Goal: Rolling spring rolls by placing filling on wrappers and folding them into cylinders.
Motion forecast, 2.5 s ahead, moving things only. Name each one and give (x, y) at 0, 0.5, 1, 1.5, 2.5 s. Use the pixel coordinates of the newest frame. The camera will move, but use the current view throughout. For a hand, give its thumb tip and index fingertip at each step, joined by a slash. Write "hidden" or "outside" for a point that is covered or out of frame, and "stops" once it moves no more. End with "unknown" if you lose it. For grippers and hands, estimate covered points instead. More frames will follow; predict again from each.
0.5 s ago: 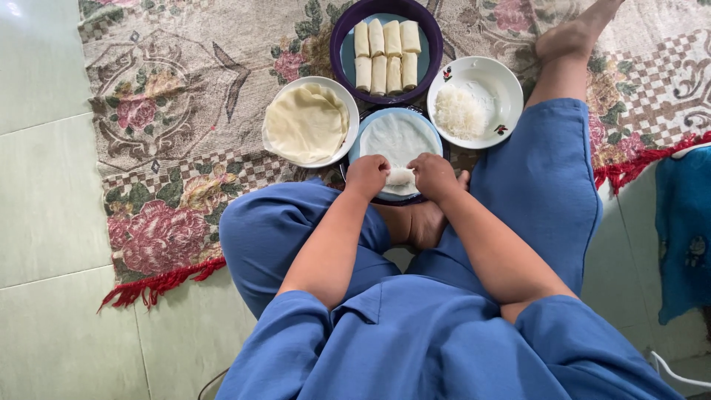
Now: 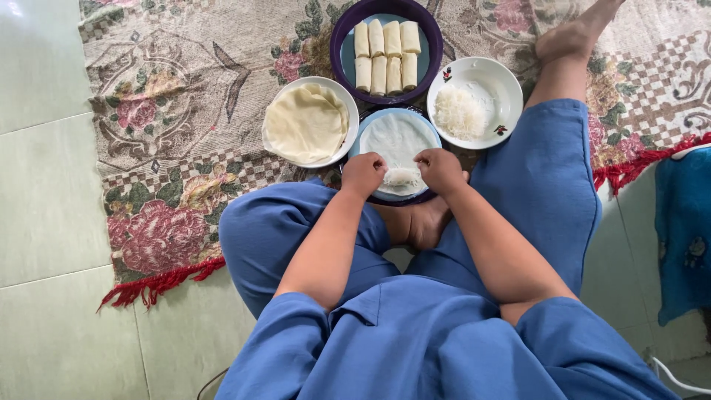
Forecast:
right hand: (417, 163)/(415, 158) (413, 168)/(411, 165) (407, 171)/(404, 172) (408, 174)/(405, 172) (400, 176)/(401, 173)

